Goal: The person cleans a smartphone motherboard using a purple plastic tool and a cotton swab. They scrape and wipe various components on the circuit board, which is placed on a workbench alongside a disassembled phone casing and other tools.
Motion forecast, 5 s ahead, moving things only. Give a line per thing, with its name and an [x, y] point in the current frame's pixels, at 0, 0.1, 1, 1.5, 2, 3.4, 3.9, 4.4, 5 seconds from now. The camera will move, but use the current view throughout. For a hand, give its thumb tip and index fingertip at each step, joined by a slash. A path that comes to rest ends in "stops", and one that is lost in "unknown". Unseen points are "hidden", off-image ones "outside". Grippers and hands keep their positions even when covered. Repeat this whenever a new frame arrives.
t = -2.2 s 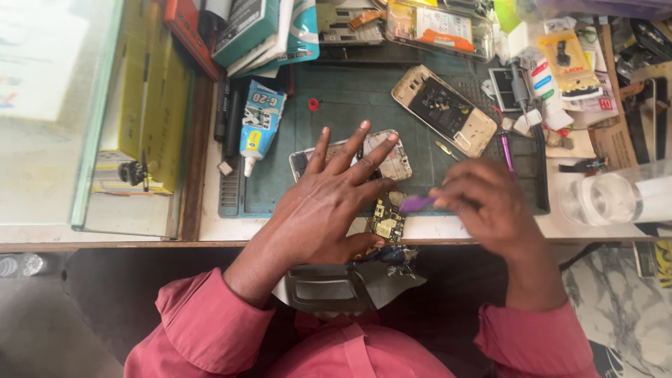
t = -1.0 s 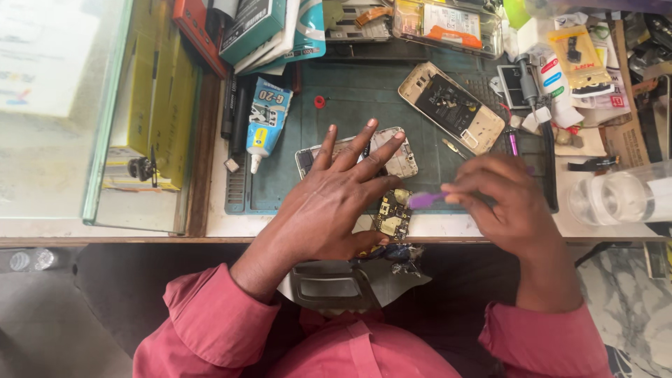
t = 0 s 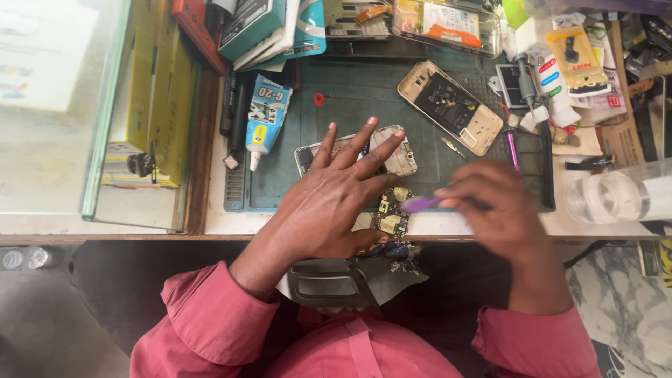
purple toothbrush: [443, 201] [452, 199] [427, 217] [428, 220] [427, 218] [431, 188] [434, 190] [428, 190] [419, 205]
right hand: [444, 202]/[445, 192] [452, 199]/[455, 188] [446, 219]/[435, 213] [447, 219]/[437, 214] [439, 221]/[435, 215] [437, 191]/[429, 183] [434, 194]/[430, 183] [430, 194]/[424, 187] [427, 212]/[419, 206]

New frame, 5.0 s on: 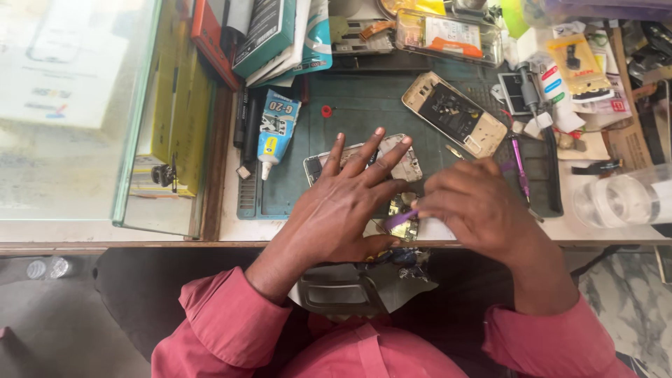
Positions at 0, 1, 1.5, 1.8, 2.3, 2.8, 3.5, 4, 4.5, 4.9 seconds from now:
purple toothbrush: [422, 209] [423, 203] [419, 207] [429, 202] [462, 192] [455, 194] [500, 264] [503, 317] outside [598, 170]
left hand: [387, 244]/[409, 185] [390, 251]/[397, 189] [393, 252]/[398, 186] [392, 248]/[399, 188] [391, 247]/[402, 188] [388, 250]/[404, 188] [394, 245]/[412, 185] [401, 246]/[414, 188] [397, 242]/[413, 187] [405, 244]/[416, 186]
right hand: [430, 216]/[422, 209] [428, 211]/[427, 203] [432, 215]/[426, 209] [443, 207]/[434, 206] [463, 195]/[468, 188] [448, 194]/[457, 193] [460, 269]/[487, 247] [671, 326]/[638, 303] [622, 269]/[630, 245] [582, 173]/[600, 153]

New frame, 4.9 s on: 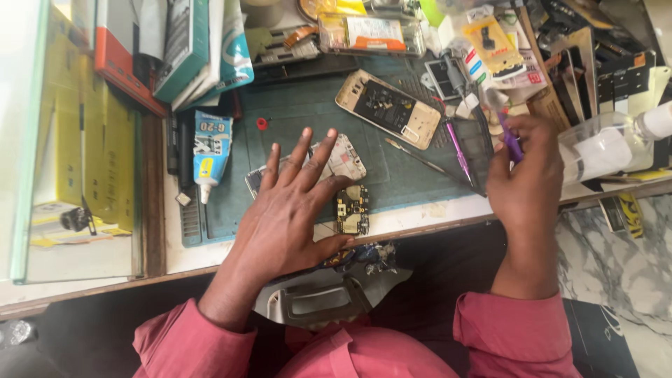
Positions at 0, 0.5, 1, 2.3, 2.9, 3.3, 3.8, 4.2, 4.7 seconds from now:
purple toothbrush: [510, 140] [462, 135] [474, 153] stops
smartphone motherboard: [353, 210] [353, 210] [356, 209] [365, 198] [356, 184] stops
white phone chassis: [307, 173] [307, 173] [307, 173] [302, 176] [281, 164] stops
left hand: [349, 242]/[349, 184] [350, 246]/[348, 185] [345, 246]/[348, 183] [310, 205]/[294, 136] [296, 185]/[265, 115] [296, 184]/[267, 124] [334, 216]/[325, 184] [351, 235]/[350, 211] [355, 232]/[352, 209]
right hand: [500, 144]/[510, 123] [435, 165]/[435, 152] [361, 212]/[369, 168] [370, 209]/[381, 168] [362, 198]/[362, 174] [362, 185]/[364, 151] [414, 180]/[412, 167] [391, 188]/[392, 177] [505, 162]/[508, 154]

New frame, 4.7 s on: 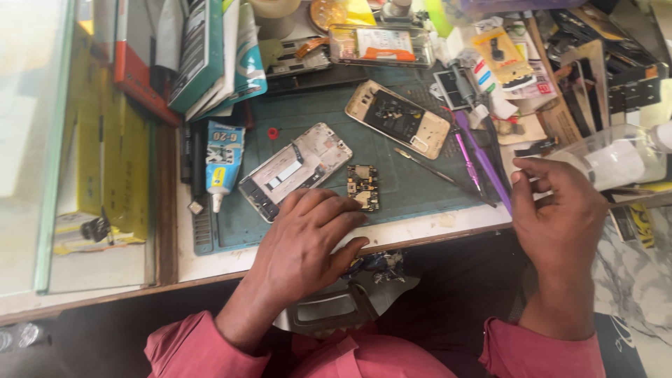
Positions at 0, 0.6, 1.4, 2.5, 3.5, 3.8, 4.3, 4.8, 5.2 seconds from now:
thin metal pry tool: [445, 176] [461, 184] [376, 234] [425, 216] [396, 199] [402, 205] stops
left hand: [363, 243]/[360, 219] [363, 242]/[363, 209] [359, 241]/[357, 224] [362, 248]/[356, 230] [366, 262]/[359, 207] stops
right hand: [515, 172]/[519, 164] [459, 192]/[461, 184] [369, 244]/[374, 226] [414, 195]/[434, 196] [390, 207]/[388, 193] [388, 212]/[389, 201] stops

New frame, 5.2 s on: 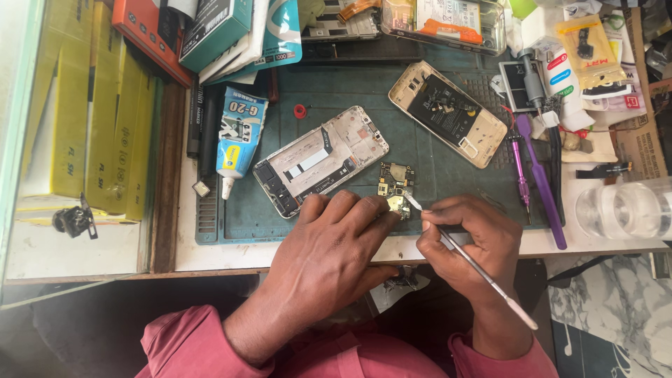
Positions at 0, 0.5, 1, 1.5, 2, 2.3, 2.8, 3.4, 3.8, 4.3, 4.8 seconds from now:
thin metal pry tool: [470, 260] [477, 261] [486, 241] [509, 236] [501, 240] [502, 240] [500, 240] [511, 235] [506, 238] [517, 232] [513, 237]
left hand: [394, 277]/[393, 215] [392, 281]/[392, 216] [402, 280]/[380, 214] [402, 280]/[381, 206] [400, 276]/[380, 215] [397, 273]/[379, 215] [395, 271]/[380, 218] [394, 267]/[380, 218] stops
right hand: [425, 223]/[429, 214] [429, 223]/[434, 215] [441, 220]/[444, 208] [442, 221]/[441, 212] [431, 224]/[431, 217] [432, 223]/[431, 217] [433, 225]/[432, 217] [441, 222]/[439, 218] [438, 225]/[435, 226] [445, 221]/[441, 220] [443, 223]/[440, 222]

